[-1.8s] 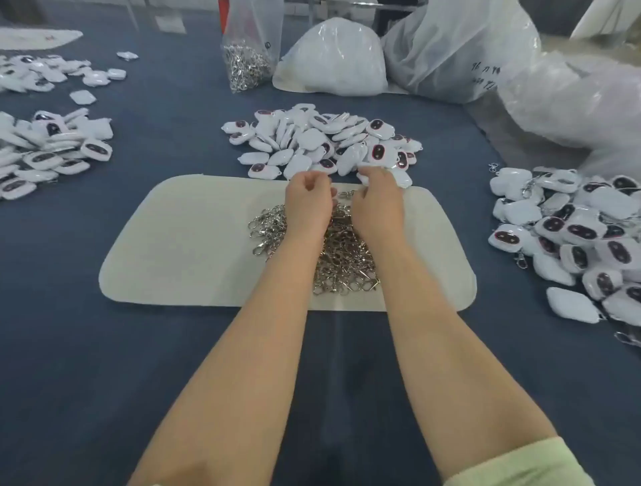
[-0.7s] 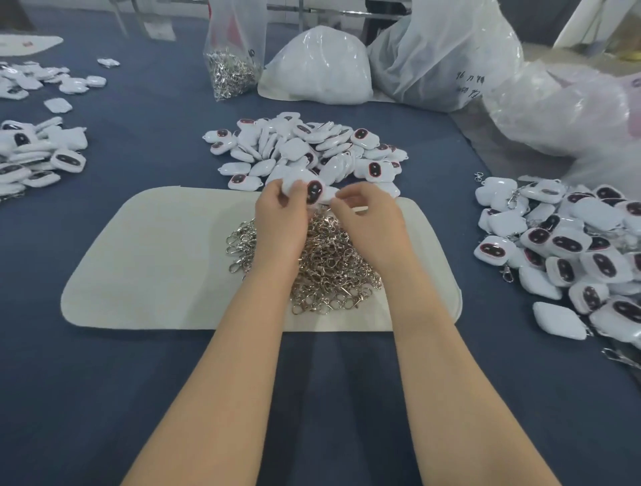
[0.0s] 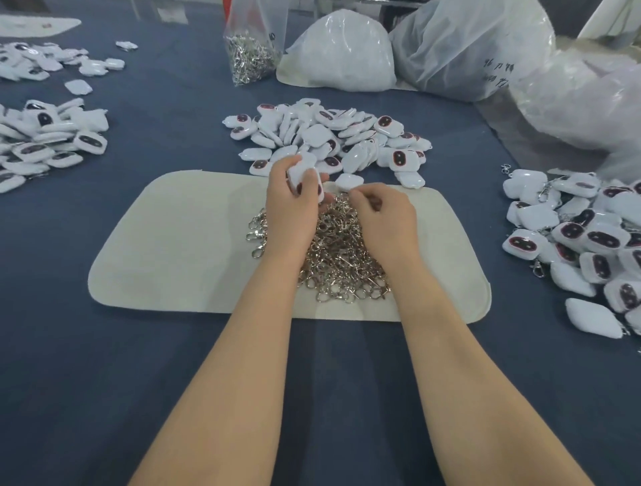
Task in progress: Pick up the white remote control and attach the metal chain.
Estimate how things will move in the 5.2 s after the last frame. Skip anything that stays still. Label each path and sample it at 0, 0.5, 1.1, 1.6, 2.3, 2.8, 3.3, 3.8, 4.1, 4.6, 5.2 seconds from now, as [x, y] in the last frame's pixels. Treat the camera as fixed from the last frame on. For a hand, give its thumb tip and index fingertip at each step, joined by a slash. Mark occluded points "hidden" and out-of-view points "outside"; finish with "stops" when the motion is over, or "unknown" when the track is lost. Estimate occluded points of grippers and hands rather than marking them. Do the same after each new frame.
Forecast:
white remote control fob: [304, 180] [316, 177] [316, 173] [323, 180] [320, 182] [317, 190] [317, 187] [324, 192] [320, 191] [322, 186] [325, 181]
left hand: [307, 170]/[304, 155] [345, 185]/[346, 192] [340, 182]/[343, 185] [351, 189]/[352, 195] [341, 184]/[347, 183] [340, 182]/[346, 186] [342, 182]/[349, 180] [347, 191]/[350, 194] [345, 187]/[349, 190] [344, 188]/[348, 190] [342, 195]/[347, 193]
right hand: [353, 190]/[346, 193] [354, 191]/[344, 180] [365, 179]/[349, 192] [359, 184]/[356, 175] [352, 192]/[347, 186] [355, 193]/[351, 179] [368, 188]/[358, 178] [368, 184]/[361, 170] [357, 187]/[355, 181] [355, 193]/[357, 187] [356, 203]/[359, 197]

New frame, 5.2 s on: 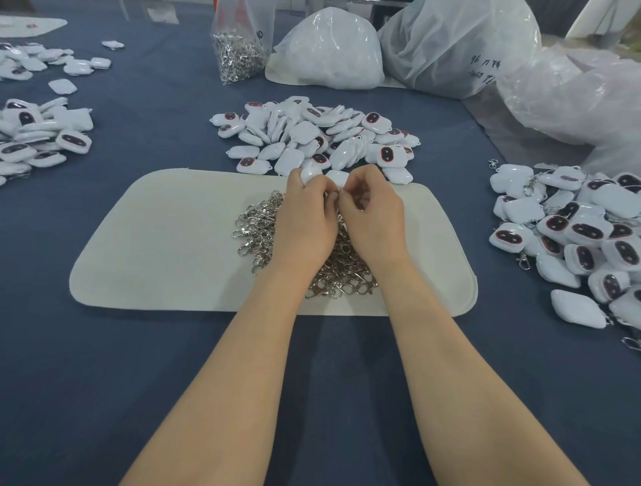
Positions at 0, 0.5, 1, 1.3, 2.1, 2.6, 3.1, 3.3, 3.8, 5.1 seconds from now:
right hand: [343, 198]/[345, 192] [336, 191]/[339, 189] [335, 191]/[330, 183] [338, 190]/[339, 185] [337, 191]/[340, 186] [335, 197]/[337, 190] [338, 193]/[344, 190] [339, 194]/[339, 191] [345, 185]/[345, 180] [338, 196]/[341, 193]

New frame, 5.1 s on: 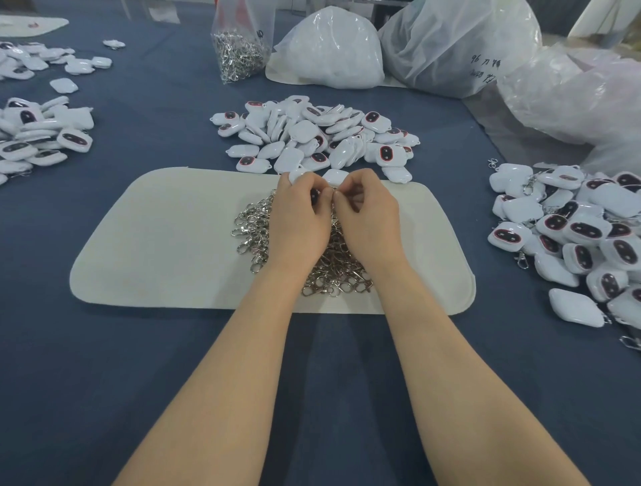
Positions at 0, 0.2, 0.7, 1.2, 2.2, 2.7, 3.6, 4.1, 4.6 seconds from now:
white remote control fob: [302, 180] [315, 189] [325, 197] [325, 196] [309, 178] [307, 176] [307, 176] hidden hidden
left hand: [324, 187]/[328, 187] [325, 184]/[322, 152] [336, 189]/[334, 176] [332, 189]/[332, 178] [324, 189]/[328, 190] [322, 186]/[325, 189] [319, 187]/[325, 189] [320, 189]/[325, 187] [313, 191]/[319, 188]
right hand: [337, 195]/[340, 191] [351, 190]/[351, 186] [355, 191]/[353, 187] [351, 193]/[350, 190] [340, 190]/[334, 184] [336, 193]/[338, 190] [334, 197]/[335, 190] [333, 192]/[337, 189] [331, 196]/[332, 193]

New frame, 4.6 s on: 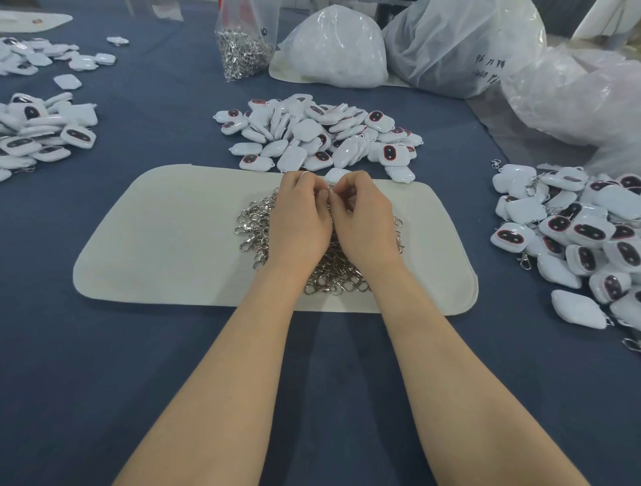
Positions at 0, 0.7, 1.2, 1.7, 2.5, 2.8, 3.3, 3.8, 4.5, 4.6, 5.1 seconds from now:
white remote control fob: hidden [315, 191] [325, 194] [322, 195] [326, 184] [329, 184] [316, 172] [316, 176] [312, 176] [316, 181] [307, 173]
left hand: [317, 189]/[322, 187] [326, 186]/[333, 184] [336, 193]/[332, 172] [333, 193]/[328, 174] [326, 181]/[322, 171] [328, 179]/[329, 175] [329, 174]/[318, 164] [314, 172]/[316, 179] [309, 173]/[312, 174] [314, 173]/[319, 175] [315, 170]/[307, 154]
right hand: [334, 195]/[335, 192] [341, 191]/[342, 188] [349, 189]/[348, 186] [348, 194]/[346, 193] [343, 183]/[340, 178] [350, 171]/[347, 171] [343, 188]/[339, 197] [337, 178]/[333, 173] [332, 180]/[331, 169] [337, 179]/[333, 171] [349, 178]/[345, 184]

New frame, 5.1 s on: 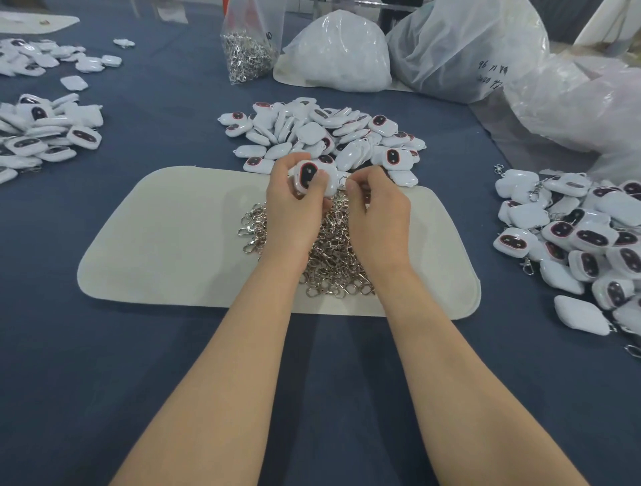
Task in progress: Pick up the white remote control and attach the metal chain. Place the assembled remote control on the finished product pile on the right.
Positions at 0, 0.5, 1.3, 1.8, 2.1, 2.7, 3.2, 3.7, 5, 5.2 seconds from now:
white remote control fob: [311, 176] [327, 174] [444, 162] [536, 248] stops
metal keychain clasp: [343, 182] hidden hidden hidden [533, 270] stops
white remote control fob: [345, 179] [345, 179] [345, 179] [343, 183] [355, 190] [373, 196] [325, 186] [300, 183] [313, 176] [305, 176]
left hand: [319, 173]/[312, 158] [333, 173]/[336, 148] [319, 170]/[309, 148] [291, 180]/[294, 164] [298, 177]/[300, 163] [312, 176]/[316, 165] [311, 166]/[328, 175] [301, 168]/[310, 165] [351, 193]/[353, 185] [337, 190]/[336, 193]
right hand: [352, 182]/[348, 187] [347, 189]/[341, 197] [458, 163]/[462, 158] [323, 183]/[326, 170] [348, 183]/[349, 179] [373, 195]/[373, 186] [333, 189]/[327, 178] [349, 209]/[343, 203] [363, 173]/[362, 173] [365, 177]/[365, 176]

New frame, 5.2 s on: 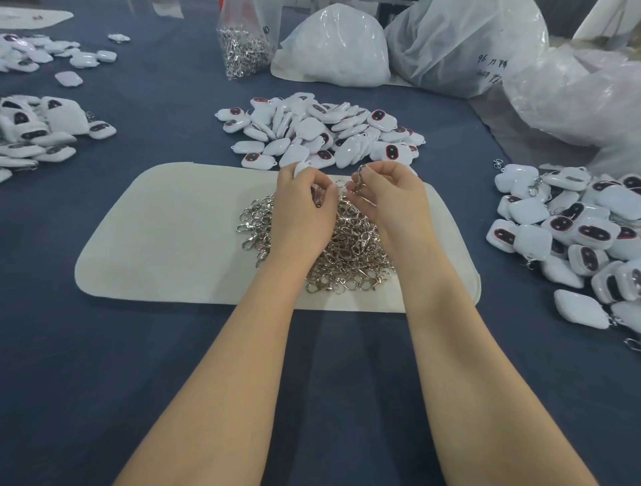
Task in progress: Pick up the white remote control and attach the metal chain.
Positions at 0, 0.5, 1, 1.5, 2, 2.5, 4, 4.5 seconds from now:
white remote control fob: [302, 170] [310, 172] [312, 165] [298, 164] [298, 169] [299, 168] [332, 192] [326, 191]
metal keychain clasp: [359, 180] [356, 173] [351, 178] [328, 178] [334, 184] [335, 181] [352, 185] [347, 187]
left hand: [335, 185]/[334, 187] [351, 180]/[348, 190] [338, 188]/[337, 187] [324, 177]/[327, 179] [325, 182]/[328, 183] [325, 181]/[329, 184] [341, 194]/[335, 178] [336, 189]/[333, 173]
right hand: [363, 172]/[363, 170] [367, 163]/[366, 161] [360, 168]/[361, 167] [331, 179]/[321, 181] [341, 180]/[337, 183] [338, 184]/[340, 179] [355, 187]/[354, 183] [351, 188]/[347, 186]

